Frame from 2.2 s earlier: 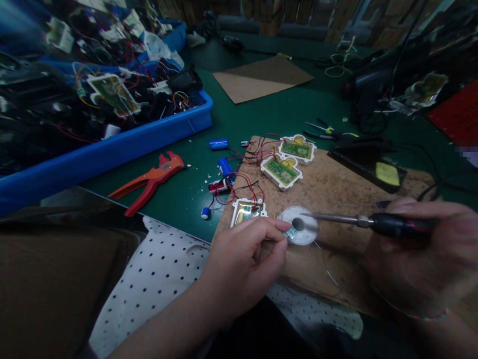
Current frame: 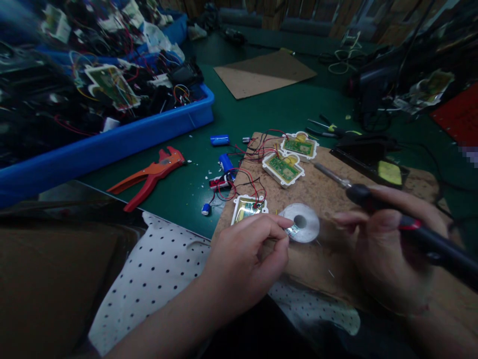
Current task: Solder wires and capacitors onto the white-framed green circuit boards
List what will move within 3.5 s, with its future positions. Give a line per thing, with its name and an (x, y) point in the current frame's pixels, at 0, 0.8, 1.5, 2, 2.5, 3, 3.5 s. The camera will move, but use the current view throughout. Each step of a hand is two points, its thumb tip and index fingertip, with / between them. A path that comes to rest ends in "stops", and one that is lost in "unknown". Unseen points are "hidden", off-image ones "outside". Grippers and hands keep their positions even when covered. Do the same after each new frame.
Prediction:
black and red soldering iron: hidden (348, 224) (344, 224) (331, 210) (317, 198) (304, 187) (321, 218)
white-framed green circuit board: (249, 209) (249, 209) (250, 221) (251, 222) (246, 222) stops
left hand: (280, 242)/(286, 247) (275, 242)/(282, 244) (233, 217)/(237, 217) (231, 213)/(235, 217) (216, 216)/(219, 221) (223, 210)/(225, 220) (229, 211)/(232, 216)

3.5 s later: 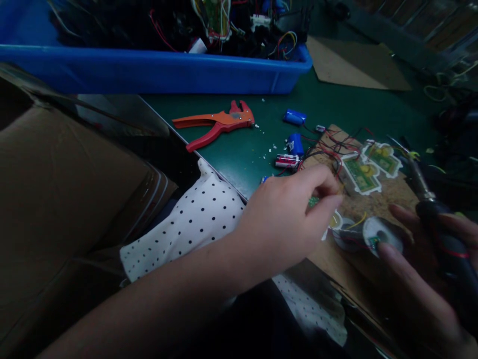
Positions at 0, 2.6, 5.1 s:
black and red soldering iron: (447, 249) outside outside
white-framed green circuit board: (326, 214) (340, 235) (342, 237)
thin yellow wire: (356, 223) (353, 239) (355, 240)
left hand: (336, 198)/(336, 205) (370, 245)/(384, 255) (370, 245)/(382, 254)
right hand: (369, 253)/(441, 214) outside outside

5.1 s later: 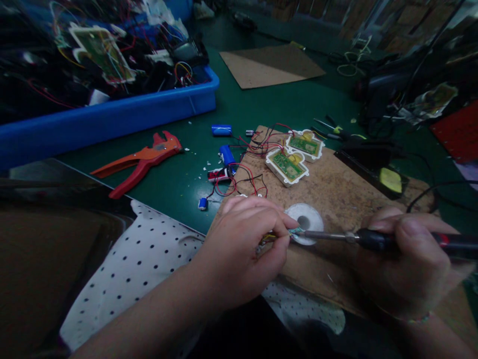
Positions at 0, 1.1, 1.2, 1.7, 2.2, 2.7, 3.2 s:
black and red soldering iron: (396, 242) (388, 242) (387, 242) (355, 234) stops
white-framed green circuit board: (261, 237) (262, 239) (262, 239) (256, 238) (253, 235) (250, 226) (248, 209)
thin yellow wire: (270, 236) (270, 238) (270, 238) (275, 237) (282, 237) stops
left hand: (283, 237)/(289, 244) (280, 240)/(288, 243) (280, 239)/(288, 244) (284, 243)/(294, 237) (273, 233)/(276, 239) (271, 224)/(275, 230) (274, 225)/(281, 226)

